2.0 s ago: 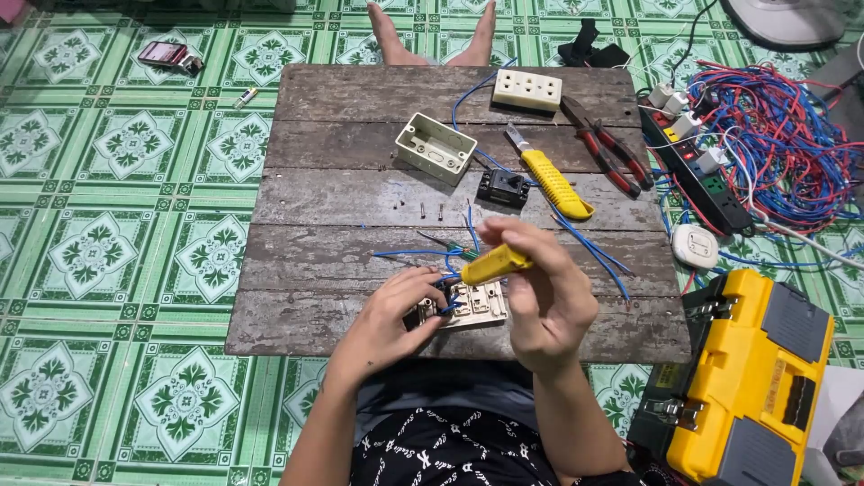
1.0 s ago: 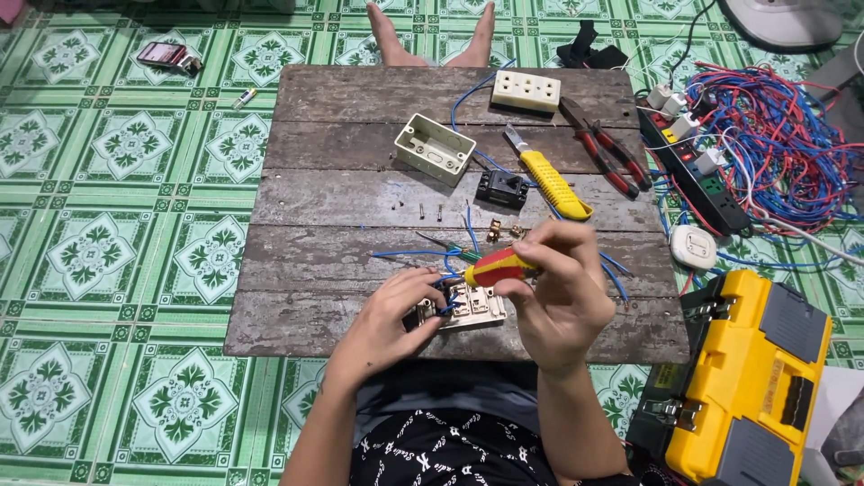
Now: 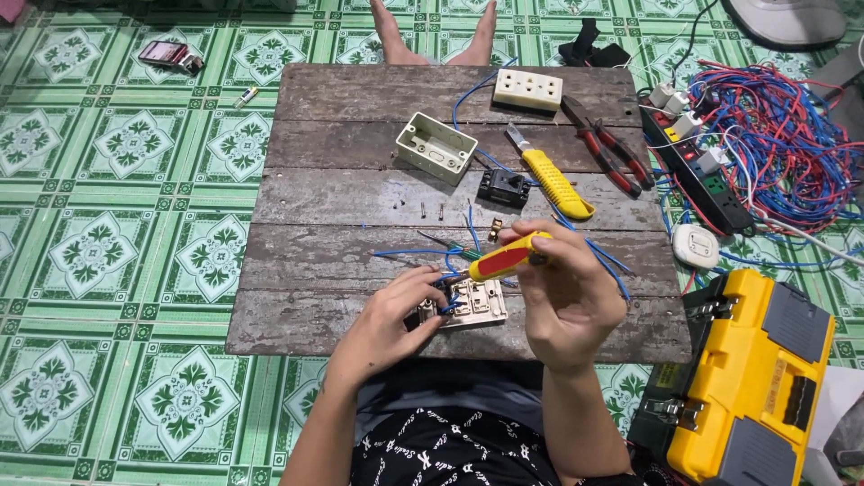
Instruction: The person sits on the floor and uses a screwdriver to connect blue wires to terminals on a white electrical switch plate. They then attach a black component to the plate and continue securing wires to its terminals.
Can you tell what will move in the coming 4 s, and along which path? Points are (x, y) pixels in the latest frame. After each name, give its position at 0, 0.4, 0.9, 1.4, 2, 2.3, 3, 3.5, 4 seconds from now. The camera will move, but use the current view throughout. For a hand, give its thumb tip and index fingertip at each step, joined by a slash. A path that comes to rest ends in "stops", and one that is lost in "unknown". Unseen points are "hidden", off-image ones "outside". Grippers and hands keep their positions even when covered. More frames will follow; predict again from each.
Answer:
yellow and red screwdriver: (501, 261) (530, 262) (506, 271) (506, 272) (507, 270) (511, 270) (627, 237) (656, 229) (649, 224)
black component with blue wires: (437, 300) (439, 297) (438, 297) (440, 297) (434, 296) (426, 283) stops
left hand: (440, 320)/(443, 308) (439, 317)/(441, 307) (437, 318)/(441, 307) (437, 319)/(444, 309) (430, 321)/(431, 306) (433, 303)/(431, 293) (431, 311)/(429, 290) stops
right hand: (515, 263)/(529, 237) (550, 255)/(555, 231) (504, 273)/(512, 256) (503, 275)/(508, 260) (505, 272)/(513, 256) (519, 267)/(527, 252) (672, 236)/(698, 230) (707, 244)/(749, 243) (671, 244)/(716, 254)

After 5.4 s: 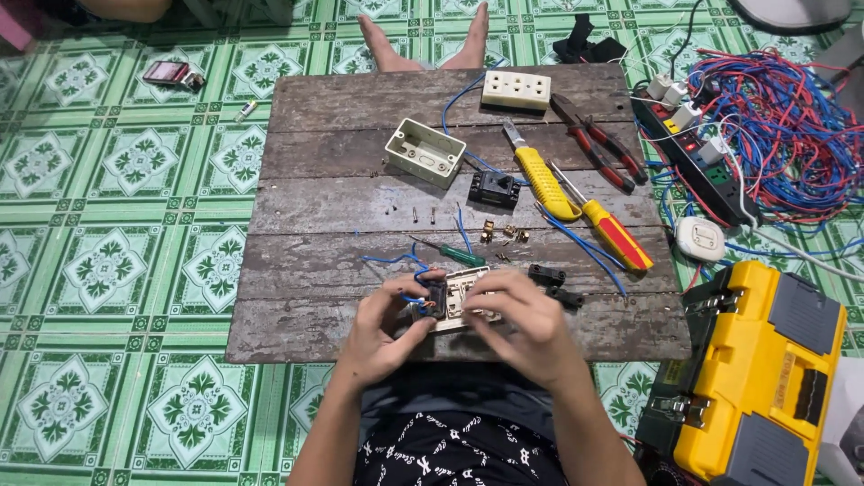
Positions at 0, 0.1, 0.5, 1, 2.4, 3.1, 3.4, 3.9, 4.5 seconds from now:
black component with blue wires: (432, 298) (433, 298) (433, 301) (433, 301) (436, 302) (438, 302) (438, 299) (381, 277) (368, 272)
left hand: (437, 322)/(428, 298) (443, 325)/(435, 298) (436, 321)/(437, 302) (436, 321)/(437, 308) (435, 321)/(437, 312) (443, 315)/(441, 303) (442, 317)/(441, 304) (388, 298)/(390, 287) (375, 295)/(360, 274)
right hand: (467, 315)/(461, 307) (453, 317)/(445, 314) (456, 311)/(446, 312) (454, 311)/(444, 312) (456, 313)/(439, 316) (456, 317)/(450, 315) (458, 311)/(452, 311) (442, 253)/(436, 247) (397, 241)/(387, 233)

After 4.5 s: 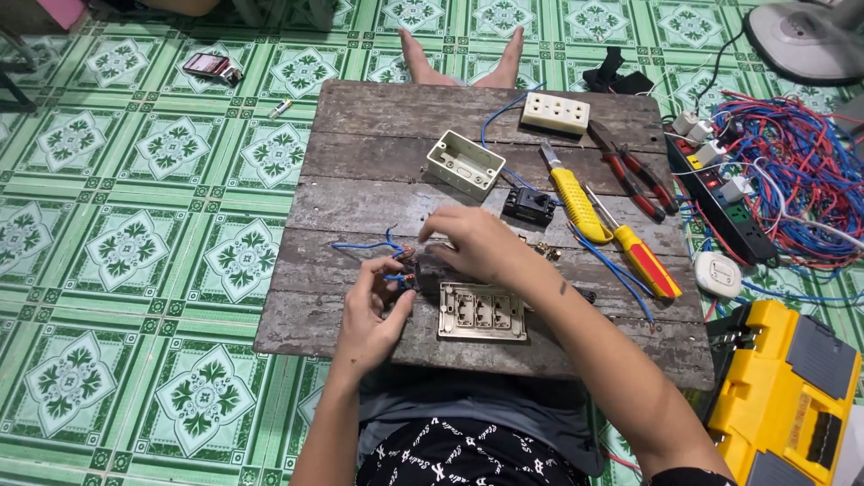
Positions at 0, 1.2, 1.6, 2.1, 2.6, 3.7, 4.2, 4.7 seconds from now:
small green screwdriver: (491, 262) (491, 262) (491, 262) (491, 262) (491, 262) (504, 281) (504, 301) (498, 305)
black component with blue wires: (406, 274) (416, 282) (420, 283) (417, 280) (419, 283) (428, 292) (444, 299) (441, 297)
left hand: (411, 297)/(399, 275) (422, 301)/(419, 282) (427, 302)/(424, 284) (422, 298)/(418, 276) (424, 303)/(423, 287) (443, 310)/(423, 308) (453, 322)/(439, 323) (452, 325)/(442, 299)
right hand: (436, 248)/(428, 239) (432, 273)/(420, 270) (432, 273)/(423, 269) (445, 233)/(441, 225) (466, 218)/(459, 215) (513, 287)/(520, 271) (506, 302)/(514, 292) (496, 303)/(504, 296)

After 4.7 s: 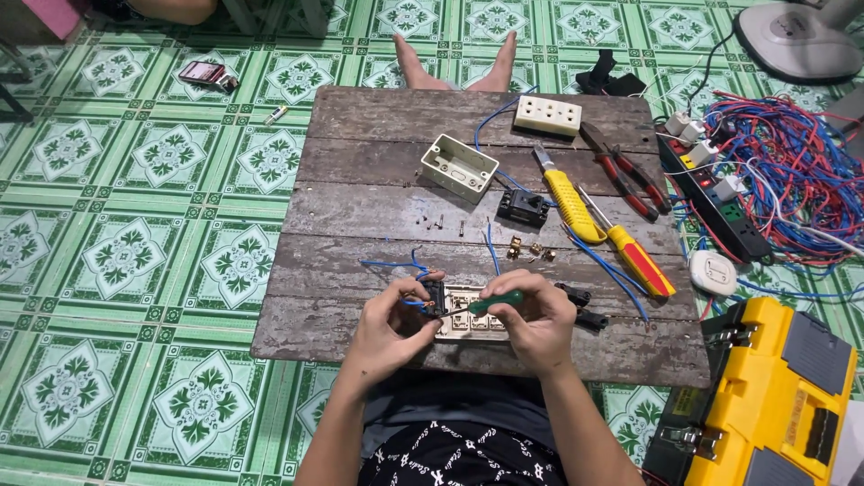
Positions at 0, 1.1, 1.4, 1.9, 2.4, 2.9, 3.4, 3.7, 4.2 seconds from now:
left hand: (444, 325)/(432, 300) (430, 313)/(445, 293) (427, 311)/(444, 289) (417, 309)/(437, 289) (415, 308)/(433, 294) (418, 308)/(432, 291) (422, 311)/(432, 287) (422, 311)/(422, 288) (415, 314)/(418, 299)
right hand: (486, 302)/(494, 295) (504, 301)/(508, 293) (508, 301)/(512, 293) (492, 308)/(501, 298) (489, 311)/(499, 301) (488, 315)/(501, 303) (490, 316)/(506, 301) stops

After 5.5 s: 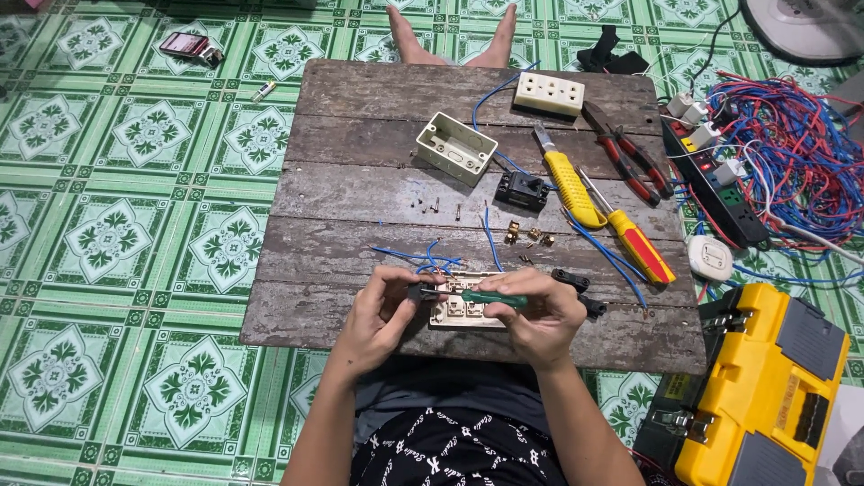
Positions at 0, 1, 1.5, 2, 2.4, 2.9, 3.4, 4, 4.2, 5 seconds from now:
right hand: (483, 307)/(499, 295) (488, 306)/(504, 294) (486, 310)/(502, 295) (482, 304)/(496, 293) (487, 296)/(500, 271) (488, 295)/(499, 279) (493, 291)/(503, 277) stops

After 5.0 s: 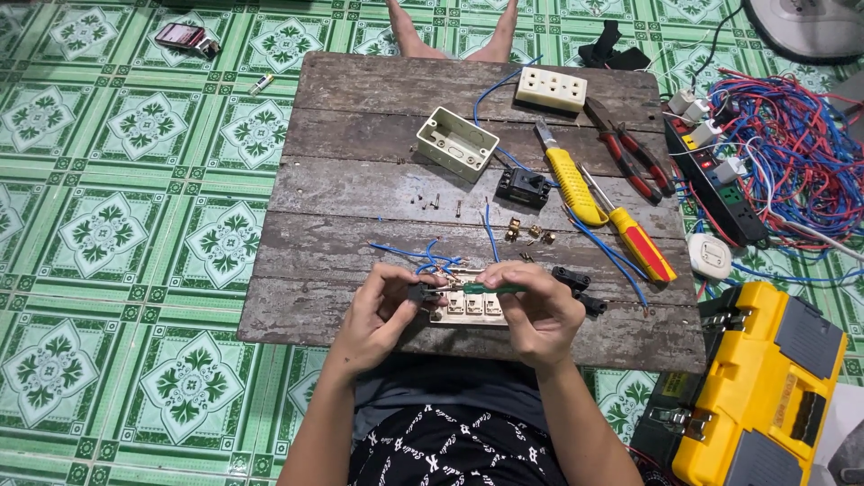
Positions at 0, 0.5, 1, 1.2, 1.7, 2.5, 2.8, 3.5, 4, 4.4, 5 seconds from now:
small green screwdriver: (483, 288) (482, 287) (482, 287) (481, 290) (475, 301) (475, 306) (469, 311) (469, 313) (471, 314) stops
right hand: (496, 290)/(500, 275) (496, 290)/(499, 274) (495, 288)/(500, 274) (491, 293)/(495, 283) (476, 305)/(489, 297) (473, 314)/(486, 305) (471, 321)/(484, 316) (473, 324)/(482, 319) (473, 323)/(486, 318) (477, 321)/(487, 318) (481, 320)/(491, 316)

